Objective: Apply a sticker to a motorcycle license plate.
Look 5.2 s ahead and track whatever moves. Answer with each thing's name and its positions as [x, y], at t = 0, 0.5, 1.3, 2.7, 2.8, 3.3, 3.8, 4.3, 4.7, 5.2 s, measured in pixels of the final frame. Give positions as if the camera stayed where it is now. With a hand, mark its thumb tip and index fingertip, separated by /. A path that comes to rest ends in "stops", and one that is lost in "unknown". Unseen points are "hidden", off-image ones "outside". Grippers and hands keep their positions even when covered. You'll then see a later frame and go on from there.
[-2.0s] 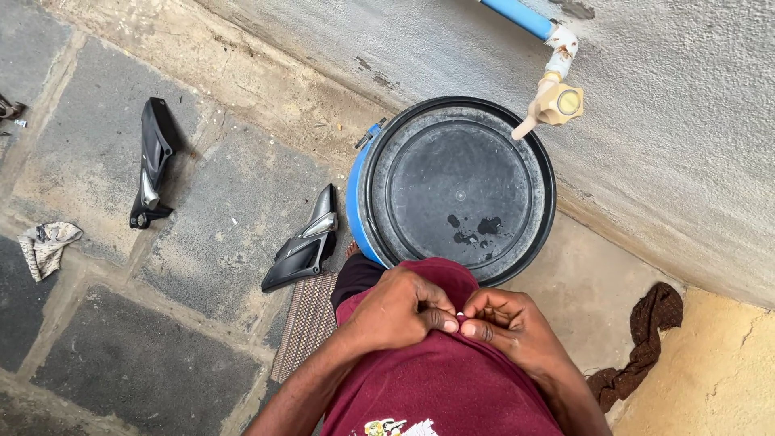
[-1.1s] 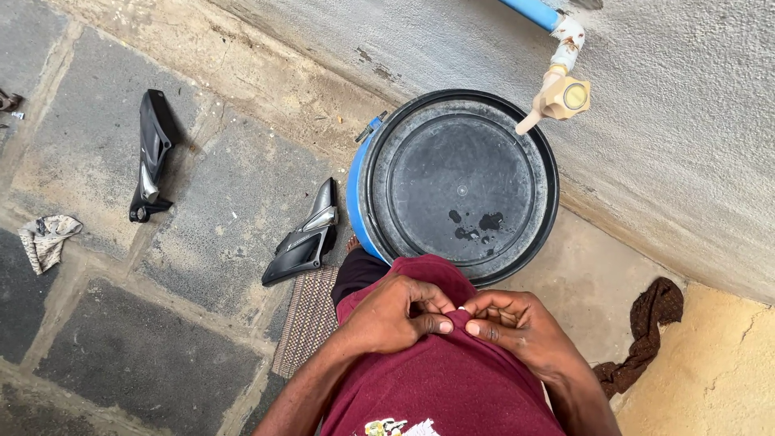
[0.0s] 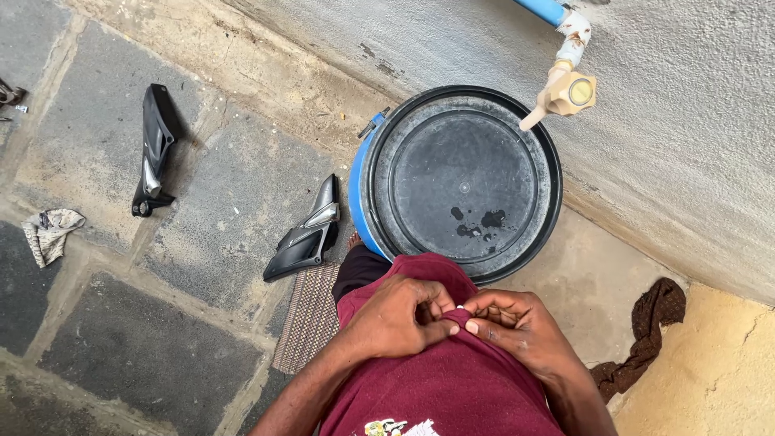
left hand: [454, 328]/[450, 319] [455, 336]/[448, 321] [452, 325]/[452, 311] [453, 346]/[453, 321] [453, 347]/[454, 324] [453, 344]/[453, 323] [452, 337]/[452, 321] [455, 342]/[448, 319] [456, 329]/[455, 316] [461, 335]/[436, 321]
right hand: [470, 326]/[461, 312] [467, 325]/[462, 310] [468, 322]/[469, 312] [465, 342]/[470, 330] [465, 342]/[471, 331] [465, 337]/[474, 332] [468, 334]/[476, 330] [466, 336]/[471, 326] [470, 326]/[468, 318] [479, 316]/[475, 310]

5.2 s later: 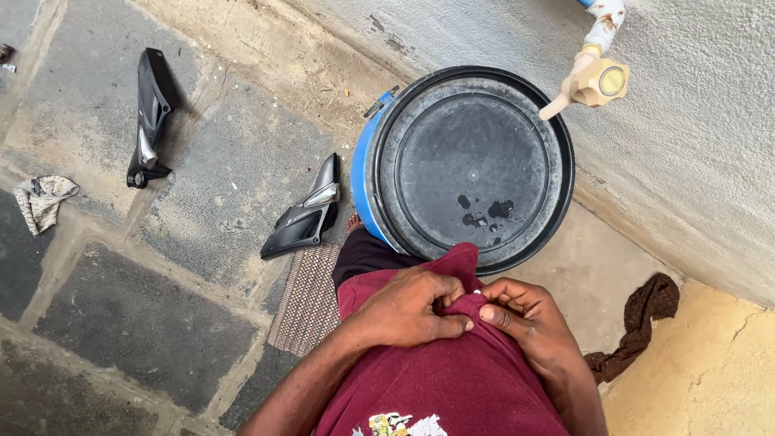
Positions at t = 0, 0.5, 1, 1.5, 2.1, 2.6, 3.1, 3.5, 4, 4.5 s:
white mask-face sticker: [477, 292] [477, 297] [483, 302] [503, 293] [495, 284] [486, 286] [488, 286] [480, 289] [485, 292] [494, 300]
left hand: [465, 329]/[439, 314] [468, 317]/[457, 316] [468, 312]/[460, 318] [489, 302]/[484, 301] [483, 296]/[474, 296] [491, 327]/[454, 305] [495, 336]/[464, 295] [477, 323]/[482, 275] [487, 322]/[481, 279] [460, 307]/[496, 274]
right hand: [482, 309]/[478, 302] [472, 327]/[470, 309] [468, 332]/[470, 314] [480, 325]/[479, 311] [502, 307]/[492, 304] [497, 294]/[484, 295] [503, 292]/[493, 290] [490, 302]/[483, 299] [490, 296]/[484, 305] [513, 292]/[498, 298]

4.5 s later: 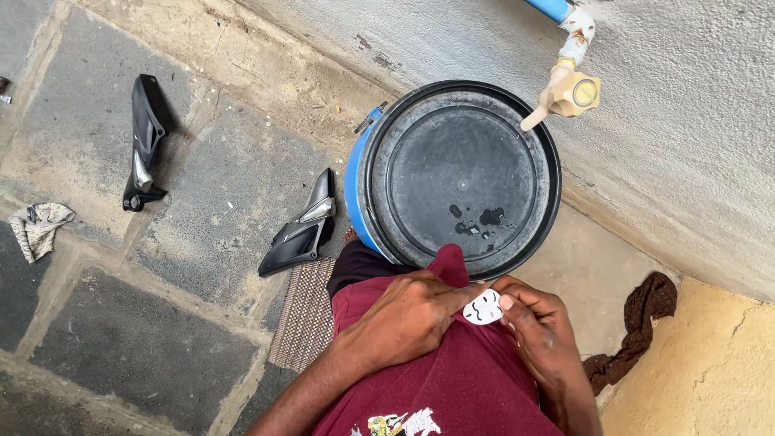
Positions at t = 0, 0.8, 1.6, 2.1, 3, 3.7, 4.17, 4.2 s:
white mask-face sticker: [483, 308] [476, 322] [474, 333] stops
left hand: [450, 316]/[483, 282] [470, 303]/[469, 310] [466, 329]/[474, 318] [474, 325]/[468, 316] [469, 314]/[475, 314] [463, 317]/[468, 313] [468, 308]/[475, 304] [469, 308]/[477, 303]
right hand: [502, 299]/[489, 305] [498, 318]/[487, 328] [489, 328]/[487, 332] [483, 329]/[482, 334] [493, 326]/[485, 327] [486, 331]/[485, 336] [493, 329]/[489, 331] [493, 329]/[490, 332]

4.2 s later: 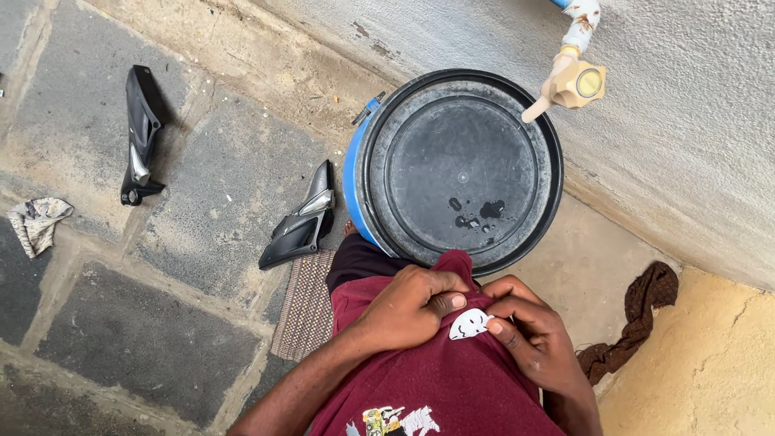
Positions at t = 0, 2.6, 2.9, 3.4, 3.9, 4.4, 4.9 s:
white mask-face sticker: [470, 323] outside outside outside outside outside outside
left hand: [463, 301]/[471, 296] outside outside outside outside outside outside
right hand: [487, 323]/[484, 325] outside outside outside outside outside outside

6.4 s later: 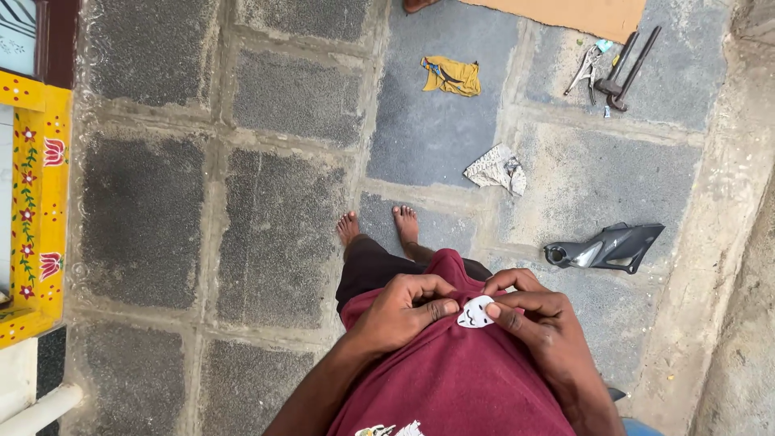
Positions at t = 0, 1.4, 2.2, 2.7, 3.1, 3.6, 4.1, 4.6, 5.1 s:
white mask-face sticker: [476, 312] [483, 295] [476, 303] [485, 293] [481, 293] [484, 293] [485, 292] [480, 281] [441, 230]
left hand: [457, 309]/[462, 303] [459, 295]/[465, 292] [461, 287]/[457, 291] [456, 289]/[463, 285] [458, 288]/[462, 278] [454, 276]/[453, 267] [462, 287]/[460, 275] [474, 288]/[476, 274] [433, 245]/[426, 240]
right hand: [486, 311]/[477, 309] [496, 300]/[487, 292] [483, 316]/[495, 317] [499, 299]/[498, 299] [487, 307]/[485, 292] [494, 305]/[498, 306] [498, 305]/[492, 298] [506, 287]/[495, 288] [497, 252]/[488, 246]

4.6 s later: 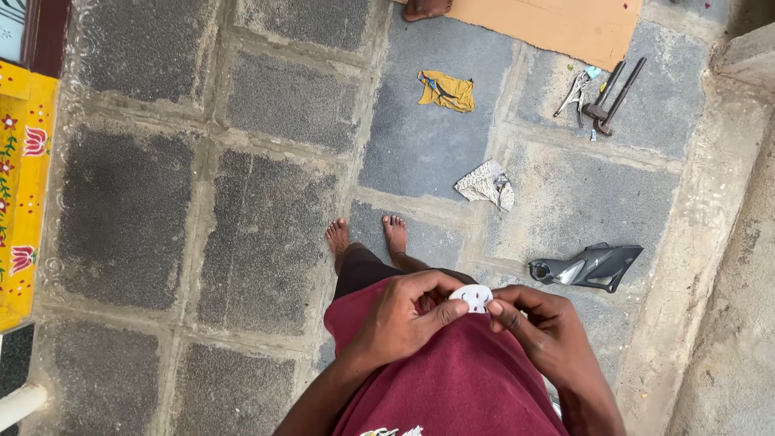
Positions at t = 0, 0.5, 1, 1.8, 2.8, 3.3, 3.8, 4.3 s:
white mask-face sticker: [471, 299] [436, 248] [411, 241] [445, 270] [521, 192] outside outside outside
left hand: [466, 307]/[468, 293] [427, 262]/[420, 257] [403, 250]/[399, 253] [436, 276]/[432, 276] [536, 197]/[538, 171] outside outside outside
right hand: [495, 306]/[485, 306] [489, 272]/[480, 265] [470, 289]/[472, 289] [456, 280]/[453, 287] [529, 208]/[518, 221] [644, 29]/[638, 39] outside outside

